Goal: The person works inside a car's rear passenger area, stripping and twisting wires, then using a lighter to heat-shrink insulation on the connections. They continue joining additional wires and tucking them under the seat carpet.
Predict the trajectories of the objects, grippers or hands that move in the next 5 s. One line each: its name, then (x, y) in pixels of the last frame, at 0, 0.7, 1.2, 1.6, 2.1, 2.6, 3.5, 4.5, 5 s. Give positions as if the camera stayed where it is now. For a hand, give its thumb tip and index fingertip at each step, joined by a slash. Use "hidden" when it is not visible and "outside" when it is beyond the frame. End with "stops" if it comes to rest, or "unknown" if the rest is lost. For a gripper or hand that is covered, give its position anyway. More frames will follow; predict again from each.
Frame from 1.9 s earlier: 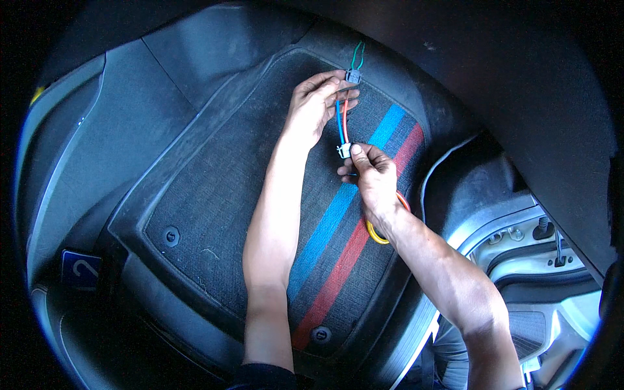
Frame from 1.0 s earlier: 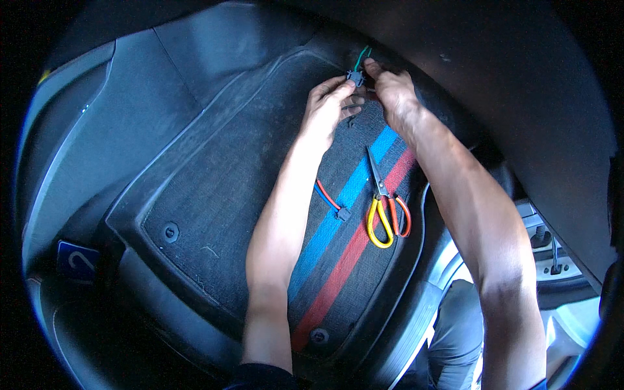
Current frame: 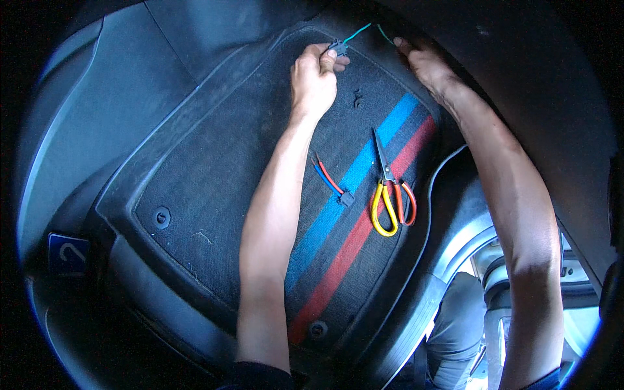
gray connector with green wire: (338, 48) (386, 60) stops
left hand: (331, 52)/(333, 48) (339, 78)/(332, 79) (295, 117)/(282, 96) (283, 115)/(271, 96) (290, 128)/(278, 115) outside (413, 360)/(415, 341) (407, 384)/(402, 379) (402, 382)/(395, 384)
right hand: (392, 40)/(395, 49) (415, 227)/(418, 210) outside/(470, 384) (400, 378)/(415, 349) (361, 355)/(362, 339) (392, 359)/(389, 340) (420, 333)/(421, 328) (417, 330)/(416, 325) (415, 336)/(415, 333)

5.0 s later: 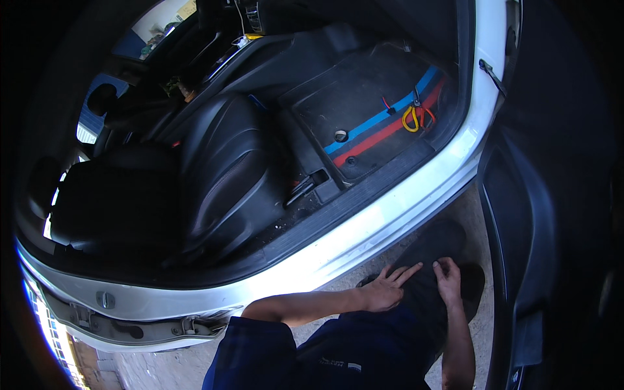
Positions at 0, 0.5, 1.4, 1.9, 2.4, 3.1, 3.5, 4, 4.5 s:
metallic lighter: hidden hidden hidden (372, 294) (388, 252) (408, 176) (423, 113) (427, 107) (426, 107)
left hand: (397, 299)/(391, 300) (400, 296)/(393, 297) (396, 301)/(394, 297) (359, 298)/(360, 297) (414, 304)/(421, 272) (428, 318)/(455, 296) (400, 98)/(398, 99) (421, 35)/(422, 33) (418, 38)/(417, 36)
right hand: (435, 264)/(438, 265) (426, 274)/(428, 275) (416, 287)/(416, 291) (408, 290)/(418, 277) (408, 268)/(410, 253) (397, 174)/(401, 172) (417, 115)/(420, 116) (421, 106)/(427, 109) (420, 105)/(427, 109)

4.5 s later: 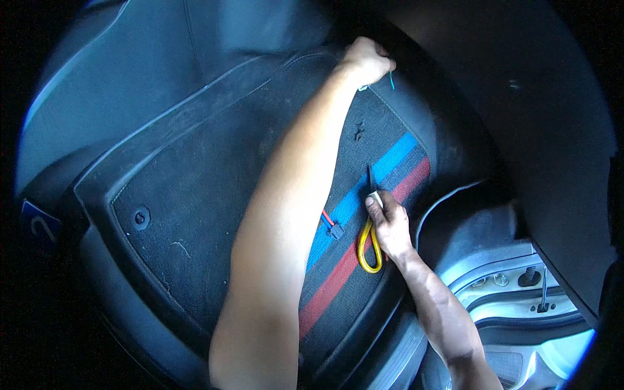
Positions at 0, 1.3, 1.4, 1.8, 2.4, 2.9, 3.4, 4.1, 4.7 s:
metallic lighter: (376, 201) (394, 121) (389, 122) (373, 110) (371, 97) (371, 97) (375, 97) stops
left hand: (394, 67)/(385, 57) (401, 70)/(394, 69) (400, 70)/(393, 68) (378, 86)/(381, 77) (362, 79)/(364, 76) (364, 78)/(366, 78) (367, 80)/(372, 79) stops
right hand: (369, 200)/(373, 201) (392, 122)/(389, 113) (387, 117)/(384, 110) (388, 86)/(372, 101) (379, 77)/(367, 87) (382, 80)/(370, 87) (387, 81)/(374, 88) stops

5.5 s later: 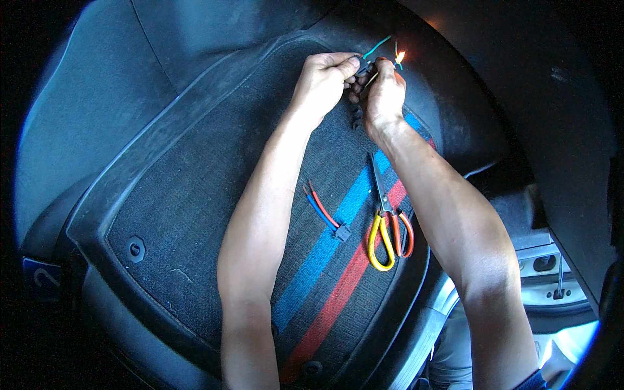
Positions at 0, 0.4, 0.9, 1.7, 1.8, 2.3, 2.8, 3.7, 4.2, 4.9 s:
right hand: (380, 59)/(368, 69) (380, 59)/(367, 69) (380, 60)/(367, 71) (383, 65)/(369, 77) (382, 64)/(368, 77) (383, 64)/(368, 77) (379, 61)/(362, 72) (377, 63)/(363, 74) (380, 67)/(366, 80) (379, 70)/(369, 83)

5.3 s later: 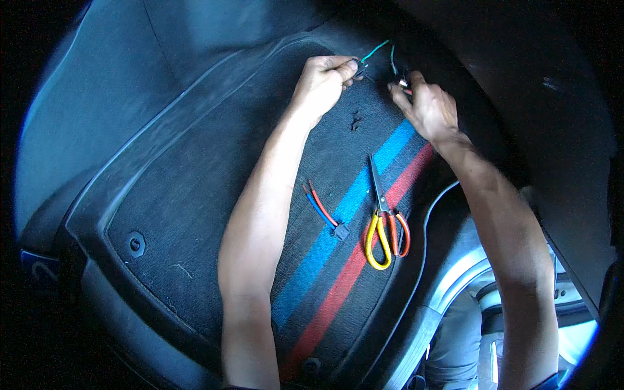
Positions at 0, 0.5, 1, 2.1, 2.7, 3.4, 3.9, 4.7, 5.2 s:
metallic lighter: (406, 87) (405, 73) (405, 70) (403, 71) (404, 75) (405, 68) (351, 188) (345, 212) (345, 212)
right hand: (394, 88)/(413, 89) (397, 77)/(408, 71) (399, 79)/(407, 72) (400, 81)/(408, 73) (400, 81)/(408, 76) (395, 74)/(405, 65) (345, 199)/(357, 183) (390, 63)/(391, 63) (402, 82)/(409, 88)

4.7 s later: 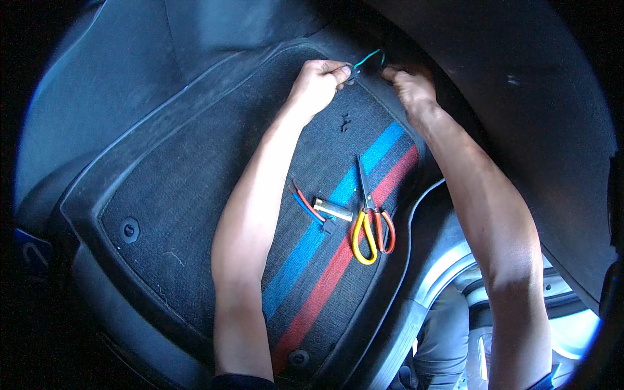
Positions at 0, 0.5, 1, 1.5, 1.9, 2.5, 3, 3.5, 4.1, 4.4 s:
right hand: (382, 71)/(383, 71) (391, 89)/(398, 95) (386, 121)/(382, 126) (383, 69)/(380, 75) (381, 71)/(386, 75) (368, 142)/(374, 153) (387, 86)/(383, 88) (377, 64)/(378, 76) (388, 67)/(374, 69) (386, 71)/(382, 74)

